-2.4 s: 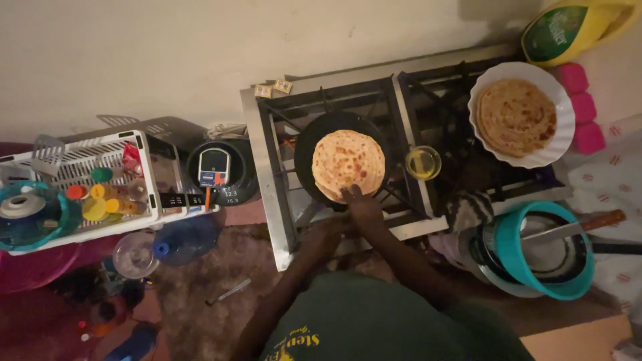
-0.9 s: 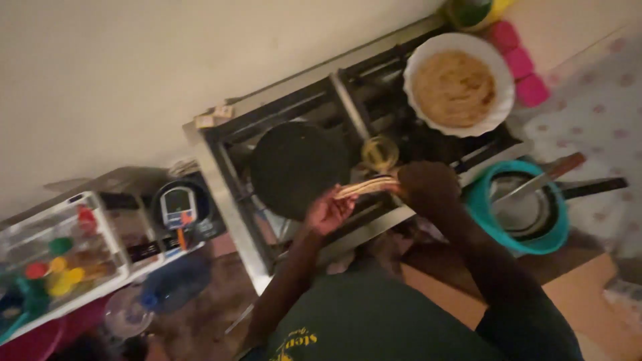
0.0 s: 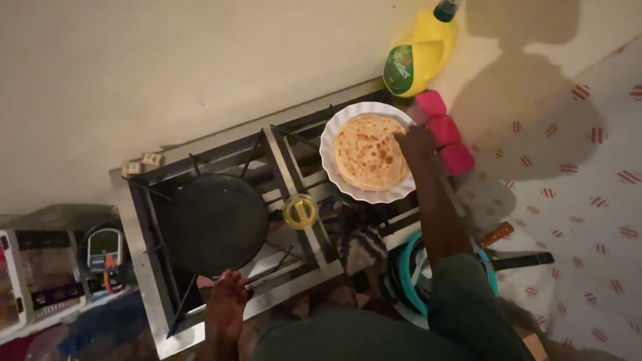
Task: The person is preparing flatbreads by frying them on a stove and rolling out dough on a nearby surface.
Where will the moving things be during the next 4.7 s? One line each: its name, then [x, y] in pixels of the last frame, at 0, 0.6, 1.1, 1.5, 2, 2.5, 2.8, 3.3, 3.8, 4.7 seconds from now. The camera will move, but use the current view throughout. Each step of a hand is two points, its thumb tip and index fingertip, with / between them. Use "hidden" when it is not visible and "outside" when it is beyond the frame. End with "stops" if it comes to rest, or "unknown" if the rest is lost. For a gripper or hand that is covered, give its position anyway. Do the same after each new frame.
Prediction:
stack of cooked flatbreads: [371, 152] [429, 286] stops
large round sheet of raw dough: hidden hidden outside outside outside outside outside [265, 344] [219, 247] [207, 233]
left hand: [226, 279]/[230, 270] [257, 274]/[260, 286] [265, 303]/[274, 315] outside outside outside outside [231, 305]/[235, 313] [237, 257]/[244, 251] [238, 239]/[227, 218]
right hand: [394, 132]/[409, 133] [406, 212]/[409, 209] outside outside outside outside outside [321, 305]/[302, 301] [247, 230]/[253, 242] [239, 241]/[241, 226]

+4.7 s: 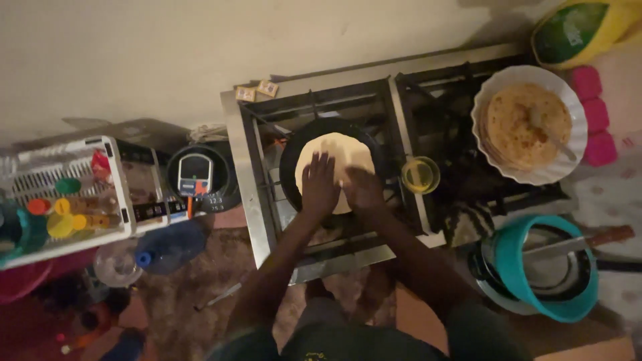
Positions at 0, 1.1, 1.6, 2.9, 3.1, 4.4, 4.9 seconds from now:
large round sheet of raw dough: [335, 170] [467, 239] stops
left hand: [340, 182]/[332, 158] [428, 300]/[431, 301] outside outside outside outside outside
right hand: [339, 184]/[343, 169] outside outside outside outside outside outside

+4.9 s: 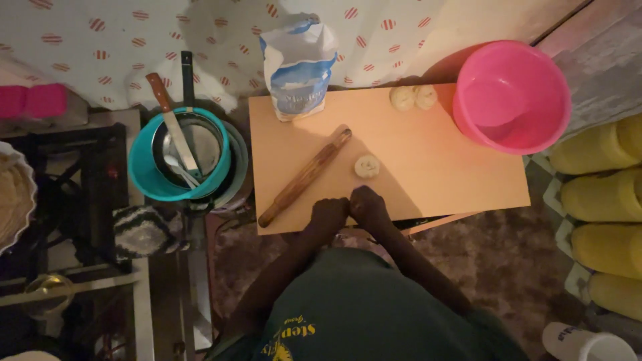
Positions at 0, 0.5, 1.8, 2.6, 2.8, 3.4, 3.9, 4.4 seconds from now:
wooden rolling pin: [305, 178] [305, 178] [286, 190] [290, 189] [289, 189] [283, 187] stops
coiled dough ball: [367, 166] [365, 166] [358, 89] hidden hidden hidden hidden [363, 138]
small scrap of dough: hidden [316, 194] [405, 151] stops
left hand: [351, 211]/[350, 211] [325, 185]/[326, 190] [292, 193]/[290, 181] [292, 199]/[289, 185] [293, 197]/[288, 182] [287, 194]/[283, 180] [283, 195]/[279, 182] [271, 199]/[260, 187]
right hand: [351, 200]/[353, 197] [372, 174]/[364, 165] [359, 94]/[359, 73] [305, 92]/[299, 60] [296, 87]/[299, 65] [317, 104]/[302, 74] [300, 75]/[293, 62] [362, 143]/[368, 130]

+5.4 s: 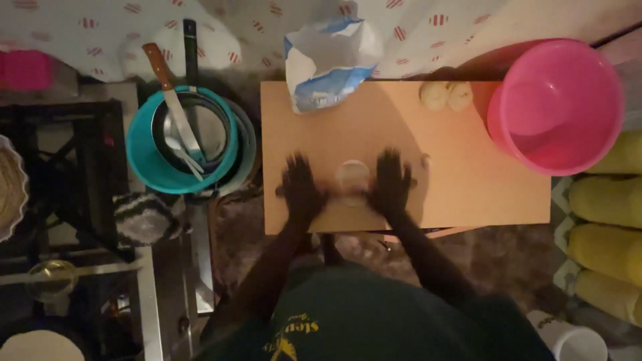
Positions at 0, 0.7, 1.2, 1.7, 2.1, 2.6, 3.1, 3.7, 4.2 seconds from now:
wooden rolling pin: [346, 188] [298, 192] [307, 177] [307, 174] [310, 165] [309, 171] [310, 168] [304, 167] [304, 169]
coiled dough ball: [352, 178] [387, 176] [353, 187] [353, 187] [353, 187] [353, 187] [353, 187] [352, 158] [352, 171]
left hand: [326, 182]/[304, 156] [294, 223]/[282, 226] [307, 213]/[297, 208] [305, 212]/[299, 211] [308, 203]/[303, 202] [306, 208]/[300, 208] [312, 207]/[301, 202] [314, 206]/[297, 198] [315, 206]/[293, 195]
right hand: [362, 181]/[380, 152] [392, 170]/[401, 154] [372, 170]/[367, 168] [324, 60]/[325, 48] [301, 27]/[297, 31] [336, 48]/[332, 43] [366, 160]/[369, 147] [347, 164]/[340, 151] [374, 160]/[373, 153]

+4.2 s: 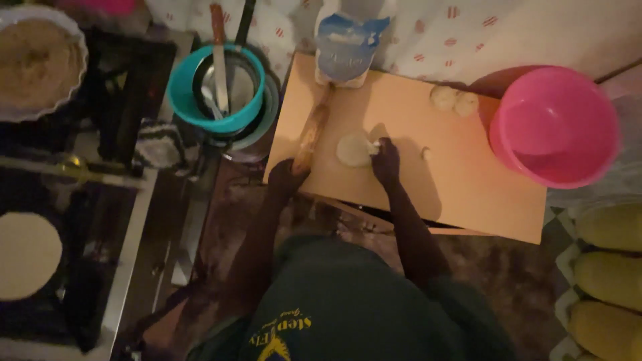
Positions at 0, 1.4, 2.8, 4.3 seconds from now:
wooden rolling pin: [312, 135] [336, 180] [298, 139] [341, 151]
coiled dough ball: [355, 149] [345, 161] [402, 127] [343, 174]
left hand: [313, 169]/[296, 160] [314, 180]/[303, 145] [298, 180]/[286, 169] [319, 193]/[314, 180]
right hand: [378, 148]/[378, 141] [367, 191]/[380, 162] [393, 135]/[405, 122] [363, 174]/[364, 163]

